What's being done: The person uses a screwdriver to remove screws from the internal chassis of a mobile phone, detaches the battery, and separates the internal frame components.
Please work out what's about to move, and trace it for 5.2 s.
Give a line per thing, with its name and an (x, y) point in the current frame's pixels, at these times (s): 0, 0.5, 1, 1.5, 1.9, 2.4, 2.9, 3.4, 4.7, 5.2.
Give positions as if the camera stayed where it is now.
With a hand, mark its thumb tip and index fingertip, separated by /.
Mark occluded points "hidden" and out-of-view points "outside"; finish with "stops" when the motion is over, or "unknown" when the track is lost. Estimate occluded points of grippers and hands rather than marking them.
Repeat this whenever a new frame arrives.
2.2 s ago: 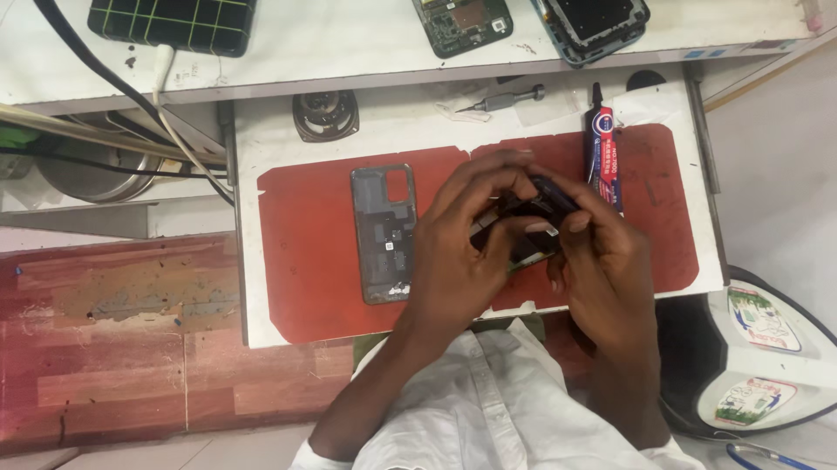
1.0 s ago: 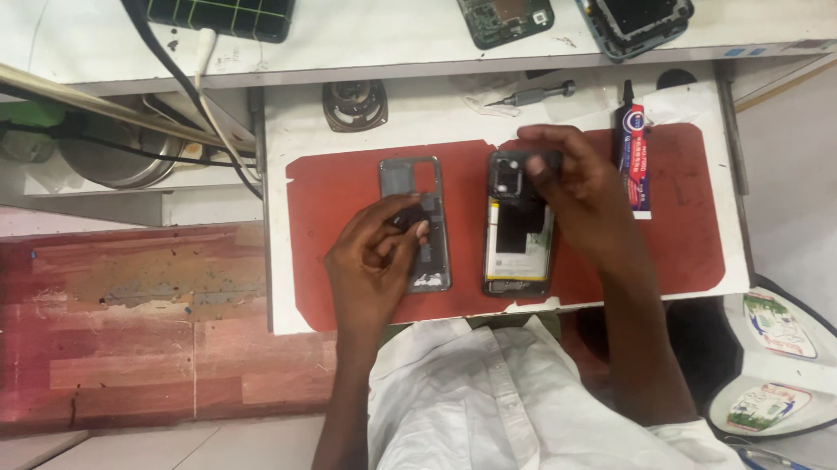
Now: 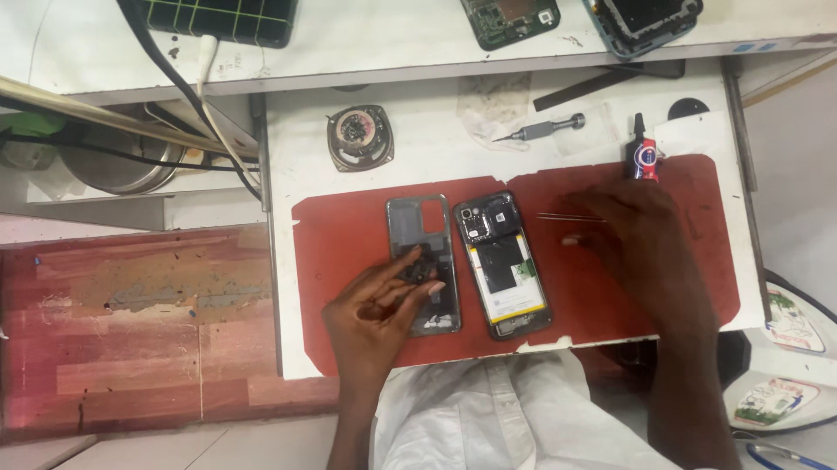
small black camera cover: (420, 268) (426, 244) (420, 259) stops
silver precision screwdriver: (541, 129) (541, 129) (552, 127) (584, 177) (533, 182) (523, 182) (495, 202) (498, 199) (566, 201) (562, 202)
metal tweezers: (570, 217) (604, 226) (569, 225) stops
left hand: (430, 286)/(415, 250) (415, 251)/(407, 239) (432, 265)/(414, 253) (444, 268)/(439, 238) (492, 309)/(502, 280) (490, 310)/(498, 289) (483, 316)/(493, 288) (480, 317)/(491, 288) (420, 286)/(427, 257) (412, 282)/(411, 256)
right hand: (588, 233)/(565, 200) (607, 194)/(601, 181) (570, 143)/(566, 122) (612, 183)/(582, 171) (518, 192)/(556, 136) (514, 200)/(533, 145) (518, 209)/(496, 174) (509, 207)/(502, 171) (555, 208)/(572, 153) (548, 206)/(566, 156)

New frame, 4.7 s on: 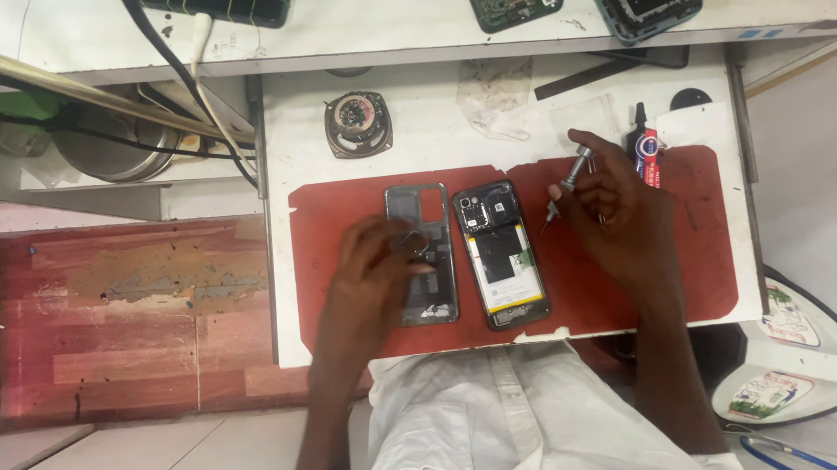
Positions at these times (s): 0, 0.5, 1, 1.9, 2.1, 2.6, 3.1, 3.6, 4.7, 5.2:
opened dark blue smartphone: (501, 255) (501, 255) (501, 255) (493, 258) (502, 267) (512, 267) (518, 222) (422, 206) (376, 224) (386, 232)
small black camera cover: (411, 245) (415, 249) (400, 213) (399, 233) (399, 233) (399, 233) (399, 233) hidden hidden hidden
silver precision screwdriver: (566, 185) (562, 186) (560, 184) (548, 164) (545, 179) (537, 218) (528, 259) stops
red and blue glue tube: (646, 157) (646, 157) (646, 157) (646, 157) (646, 157) (646, 157) (646, 157) (646, 157) (667, 170) (635, 200)
left hand: (417, 271)/(424, 242) (409, 267)/(409, 240) (384, 211)/(395, 194) (503, 350)/(496, 330) (499, 356)/(504, 339) (501, 350)/(499, 338) (432, 237)/(472, 250) (445, 216)/(431, 191) (385, 227)/(390, 223) (393, 234)/(397, 218)
right hand: (555, 193)/(574, 137) (548, 191)/(568, 141) (548, 189)/(569, 134) (482, 221)/(489, 183) (489, 216)/(499, 190) (505, 207)/(519, 187) (550, 291)/(563, 270) (509, 265)/(504, 234) (635, 196)/(670, 154) (653, 229)/(663, 194)

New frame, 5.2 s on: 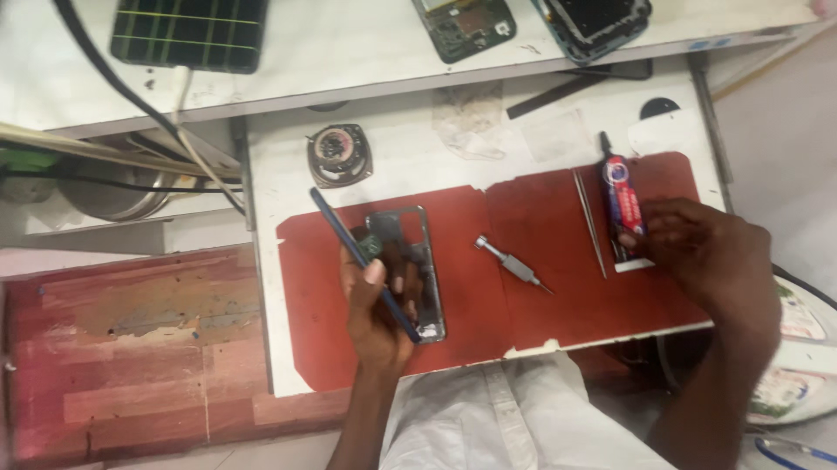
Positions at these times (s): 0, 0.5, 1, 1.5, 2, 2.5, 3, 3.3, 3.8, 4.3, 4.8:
opened dark blue smartphone: (365, 265) (370, 285) (379, 284) (387, 270) (389, 237) (371, 234) (371, 235) (363, 234) (359, 237) (355, 238) (338, 247)
small thin metal pry blade: hidden hidden hidden hidden (497, 262) (487, 250) (456, 257) (453, 268) (448, 289) (441, 290) (437, 298)
left hand: (371, 266)/(376, 250) (388, 288)/(371, 245) (397, 288)/(382, 248) (403, 277)/(376, 226) (402, 230)/(392, 220) (387, 232)/(355, 191) (393, 235)/(348, 194) (399, 233)/(350, 197) (391, 234)/(348, 197) (392, 242)/(329, 193) (411, 249)/(293, 222)
right hand: (629, 240)/(636, 205) (657, 258)/(641, 224) (628, 264)/(634, 227) (655, 251)/(656, 227) (510, 251)/(476, 246) (487, 277)/(472, 222) (469, 277)/(453, 238) (470, 275)/(467, 254) (469, 284)/(468, 260) (458, 295)/(459, 271) (462, 314)/(451, 305)

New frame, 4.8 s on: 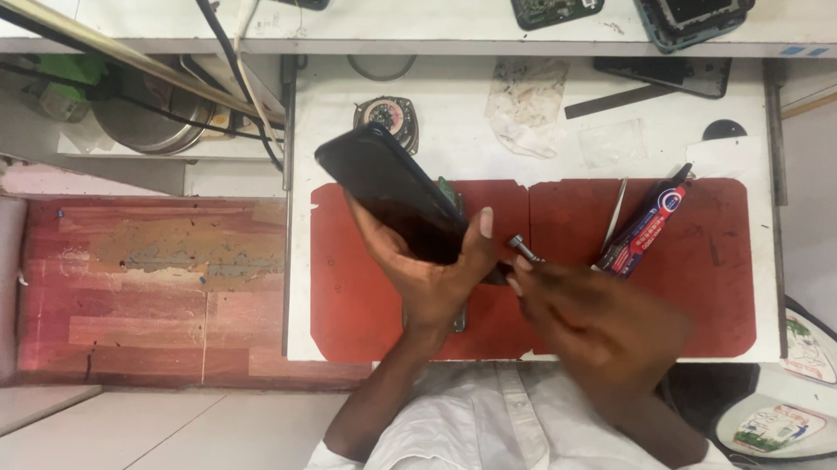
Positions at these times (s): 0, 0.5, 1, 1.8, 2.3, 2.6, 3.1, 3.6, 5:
opened dark blue smartphone: (408, 202) (426, 205) (402, 183) (389, 203) (399, 218) (395, 216) (381, 215) (409, 212) (444, 209)
small thin metal pry blade: (505, 270) (506, 272) (489, 245) (445, 272) (445, 273) (445, 274) (445, 276) (543, 207) (555, 202)
left hand: (483, 217)/(364, 170) (487, 215)/(405, 161) (462, 196)/(400, 167) (443, 210)/(387, 190) (449, 230)/(389, 203) (439, 231)/(384, 201) (427, 227)/(383, 190) (401, 213)/(418, 206) (494, 228)/(442, 172)
right hand: (527, 291)/(520, 279) (521, 278)/(517, 255) (509, 240)/(496, 222) (449, 273)/(455, 259) (452, 288)/(458, 272) (455, 287)/(461, 272) (452, 286)/(457, 271) (541, 211)/(538, 191) (500, 283)/(499, 270)

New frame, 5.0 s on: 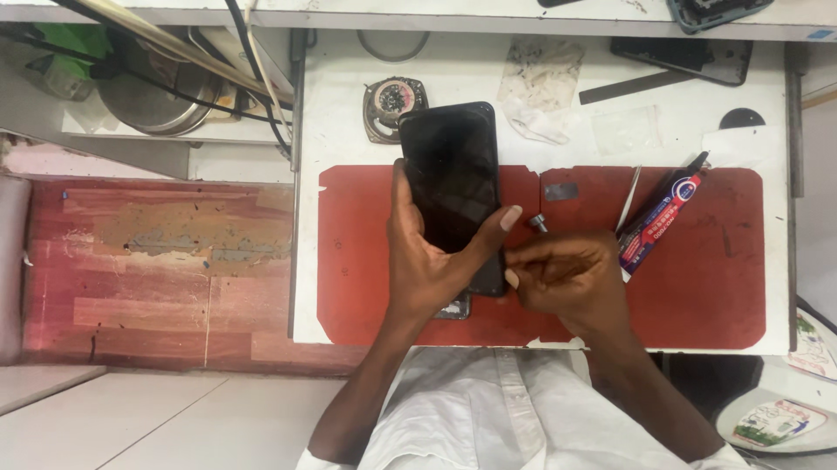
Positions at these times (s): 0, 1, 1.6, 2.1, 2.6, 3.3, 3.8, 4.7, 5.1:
opened dark blue smartphone: (455, 196) (471, 226) (493, 245) (497, 252) (508, 257) stops
left hand: (510, 216)/(456, 156) (505, 226)/(476, 181) (530, 259)/(496, 210) (534, 276)/(500, 212) (535, 298)/(466, 212) (539, 302)/(501, 215) (545, 271)/(516, 202) (548, 278)/(492, 195) (547, 279)/(489, 203)
right hand: (510, 273)/(509, 260) (516, 268)/(518, 208) (545, 223)/(543, 206) (560, 213)/(546, 208) (579, 231)/(565, 220) (600, 242)/(568, 234) (570, 233)/(552, 201) (567, 237)/(562, 213) (569, 239)/(565, 209)

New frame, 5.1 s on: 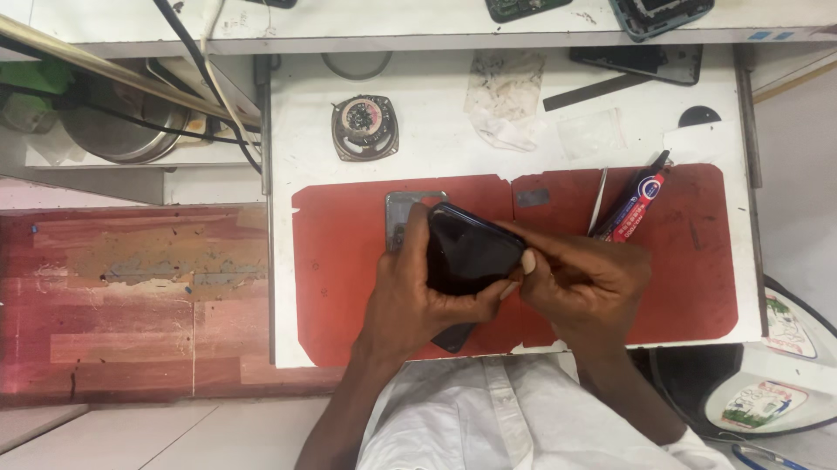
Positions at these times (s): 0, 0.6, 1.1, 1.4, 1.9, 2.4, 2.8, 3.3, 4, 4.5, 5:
opened dark blue smartphone: (468, 268) (424, 266) (457, 265) (458, 264) (469, 264) (482, 274) (481, 275) (486, 278) (493, 278) (518, 275) (518, 239)
small thin metal pry blade: (531, 198) (535, 202) (523, 223) (520, 228) (532, 242) (532, 244) (553, 246) (498, 245) hidden hidden hidden
left hand: (509, 287)/(450, 217) (459, 268)/(427, 217) (510, 281)/(464, 230) (510, 276)/(466, 229) (518, 283)/(444, 210) (502, 295)/(450, 242) (505, 294)/(453, 246) (497, 301)/(466, 246) (494, 306)/(475, 252) (517, 294)/(505, 219) (521, 288)/(511, 165)
right hand: (528, 246)/(521, 218) (553, 209)/(533, 187) (545, 229)/(545, 201) (542, 231)/(542, 211) (540, 240)/(559, 220) (545, 268)/(553, 263) (560, 263)/(569, 237) (518, 244)/(523, 220) (518, 273)/(518, 254) (580, 233)/(580, 216) (544, 234)/(584, 215)

